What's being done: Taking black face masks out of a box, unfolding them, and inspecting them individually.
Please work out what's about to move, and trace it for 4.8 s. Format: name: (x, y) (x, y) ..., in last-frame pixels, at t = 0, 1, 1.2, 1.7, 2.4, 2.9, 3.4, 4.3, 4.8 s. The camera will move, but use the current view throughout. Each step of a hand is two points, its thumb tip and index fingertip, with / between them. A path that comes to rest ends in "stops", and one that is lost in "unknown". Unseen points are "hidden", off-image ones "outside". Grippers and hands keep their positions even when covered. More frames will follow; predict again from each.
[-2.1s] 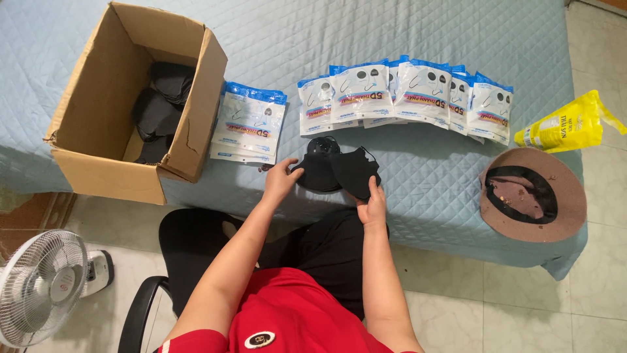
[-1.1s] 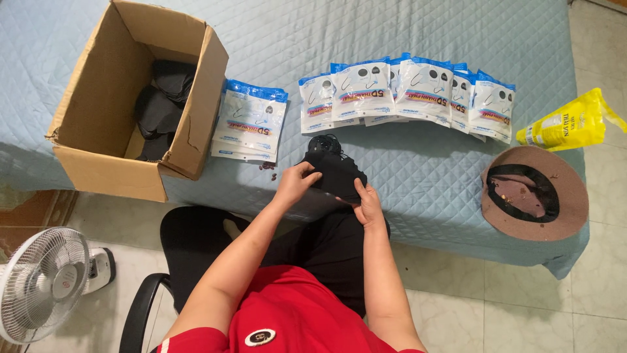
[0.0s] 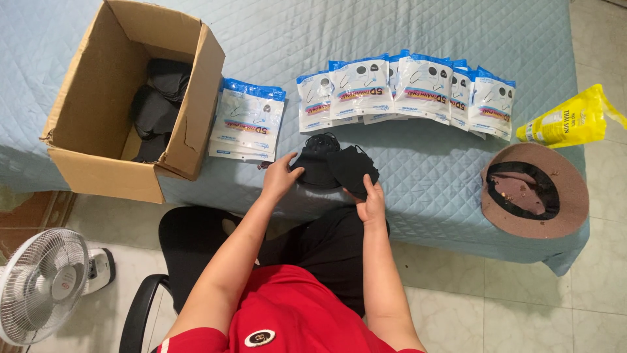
stack of black face masks: (316, 164) (322, 157) (322, 157) (321, 164) (323, 154) (322, 164) (322, 161) (324, 167) (311, 186)
small bunch of black face masks: (353, 171) (341, 178) (356, 176) (366, 170) (337, 181) (385, 176) hidden hidden hidden
left hand: (302, 169)/(296, 154) (317, 172)/(316, 167) (313, 160)/(312, 156) (301, 170)/(300, 159) (321, 173)/(319, 168) (307, 167)/(305, 150) (313, 159)/(299, 162) (311, 185)/(308, 154) (288, 180)/(281, 157)
right hand: (366, 172)/(362, 169) (359, 175)/(351, 172) (374, 171)/(363, 169) (384, 171)/(374, 170) (357, 176)/(347, 177) (391, 177)/(391, 173) (328, 169)/(351, 157) (324, 182)/(339, 166) (323, 181)/(327, 179)

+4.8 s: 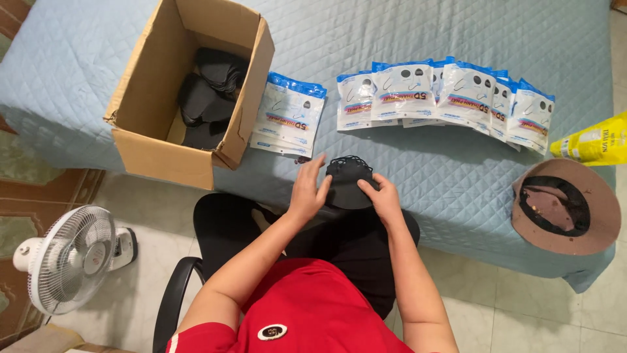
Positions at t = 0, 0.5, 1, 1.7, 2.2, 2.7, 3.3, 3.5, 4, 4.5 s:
stack of black face masks: (348, 184) (298, 215) (259, 217) (261, 218) (260, 217) (260, 218) (260, 217) (260, 216) (309, 208) (329, 213)
white and blue mask pouch: (289, 117) (289, 117) (288, 115) (286, 113) (287, 113) (286, 114) (286, 111) (295, 100) (337, 160) (334, 176)
left hand: (330, 176)/(325, 154) (300, 220)/(299, 191) (259, 216)/(257, 206) (258, 218)/(258, 204) (257, 217)/(258, 203) (258, 217)/(258, 202) (258, 217)/(257, 200) (258, 218)/(257, 198) (307, 214)/(307, 183) (329, 214)/(332, 187)
right hand: (359, 180)/(362, 179) (295, 205)/(295, 200) (285, 147)/(286, 134) (284, 141)/(288, 142) (286, 138)/(288, 137) (284, 136)/(288, 139) (287, 126)/(291, 130) (306, 112)/(308, 112) (345, 175)/(345, 177) (352, 199)/(353, 201)

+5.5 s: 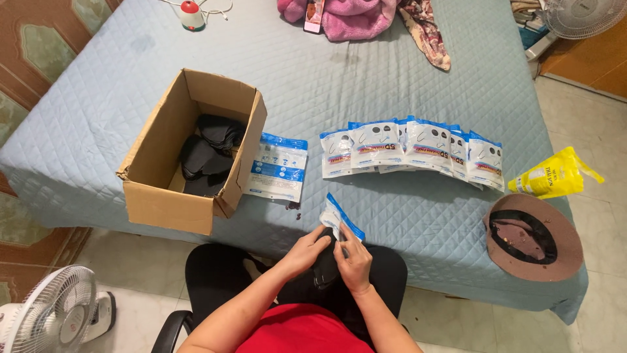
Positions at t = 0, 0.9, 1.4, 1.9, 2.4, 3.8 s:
white and blue mask pouch: (341, 220) (340, 227) (344, 221) (346, 221) (353, 238) (466, 147)
left hand: (327, 238)/(334, 223) (323, 240)/(320, 241) (335, 241)/(334, 233) (330, 241)/(333, 230) (332, 245)/(321, 229) (341, 251)/(350, 215)
right hand: (338, 242)/(339, 248) (333, 245)/(335, 252) (325, 247)/(328, 252) (359, 229)/(360, 232) (361, 248)/(363, 243) (478, 155)/(480, 174)

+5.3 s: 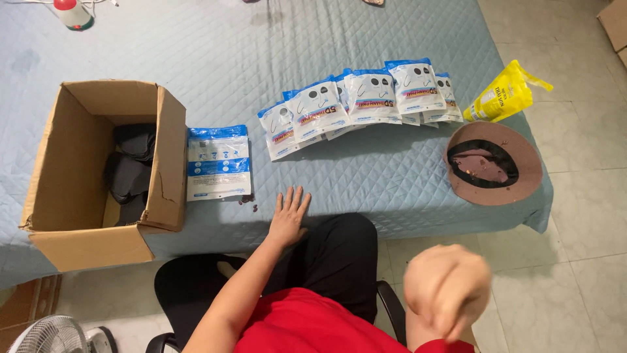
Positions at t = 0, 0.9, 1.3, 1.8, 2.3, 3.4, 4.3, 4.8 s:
thick bundle of black face masks: (135, 141) (135, 141) (135, 141) (135, 141) (135, 141) (143, 133) (101, 131) (241, 206)
left hand: (307, 229)/(309, 194) (297, 252)/(299, 227) (205, 222)/(212, 205) (109, 157)/(113, 151) (166, 184)/(163, 162) (171, 147)/(145, 123) (100, 154)/(97, 123) (243, 209)/(240, 193)
right hand: (447, 340)/(438, 326) (501, 177)/(512, 164) (370, 162)/(368, 151) (282, 179)/(288, 187) (285, 180)/(291, 188) (281, 179)/(287, 189) (280, 182)/(288, 190) (261, 210)/(248, 209)

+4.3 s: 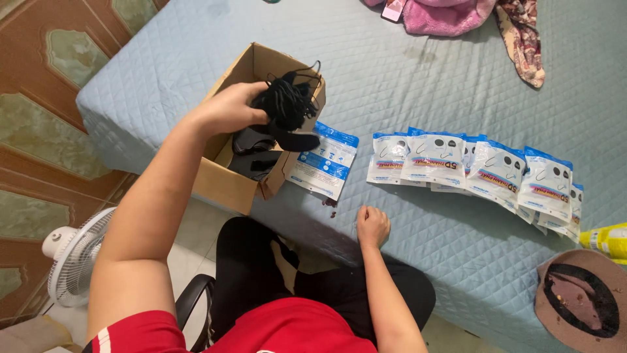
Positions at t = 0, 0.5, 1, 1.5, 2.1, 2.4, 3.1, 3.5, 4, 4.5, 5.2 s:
thick bundle of black face masks: (286, 108) (343, 220) (377, 235) (376, 239) (373, 218) (399, 250) (398, 249) (402, 248) (402, 247) (402, 246) (427, 247)
single black face mask: hidden hidden hidden hidden hidden hidden hidden hidden hidden (412, 247) (401, 236)
left hand: (268, 122)/(276, 95) (340, 223)/(342, 206) (378, 259)/(374, 225) (362, 230)/(358, 204) (372, 226)/(368, 210) (393, 253)/(388, 239) (388, 269)/(406, 250) (389, 275)/(409, 267) (386, 244)/(378, 222) (377, 233)/(373, 231) (359, 223)/(357, 218)
right hand: (363, 207)/(366, 218) (353, 232)/(339, 223) (378, 246)/(373, 239) (398, 259)/(388, 252) (423, 273)/(439, 261) (408, 262)/(407, 245) (442, 266)/(402, 247) (414, 246)/(400, 239) (411, 242)/(401, 237) (415, 241)/(405, 238) (438, 245)/(427, 240)

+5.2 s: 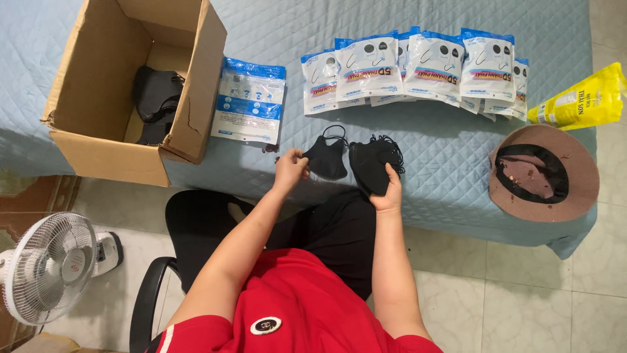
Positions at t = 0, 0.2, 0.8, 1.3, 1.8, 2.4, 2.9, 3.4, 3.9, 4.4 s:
thick bundle of black face masks: (374, 165) (369, 165) (365, 164) (365, 167) (365, 167) (363, 169) (363, 169) (356, 169) (350, 173) (351, 171)
left hand: (307, 160)/(305, 156) (306, 161)/(304, 155) (268, 159)/(268, 156) (271, 160)/(268, 160) (343, 246)/(338, 242) outside/(339, 352) (312, 176)/(320, 165) (320, 170)/(325, 159) (333, 171)/(326, 165) (328, 167)/(324, 162)
right hand: (386, 159)/(374, 157) (379, 161)/(370, 160) (374, 159)/(366, 158) (373, 160)/(366, 159) (374, 161)/(367, 161) (374, 169)/(364, 163) (380, 164)/(367, 159) (370, 164)/(358, 162) (362, 166)/(352, 166) (361, 165)/(355, 164)

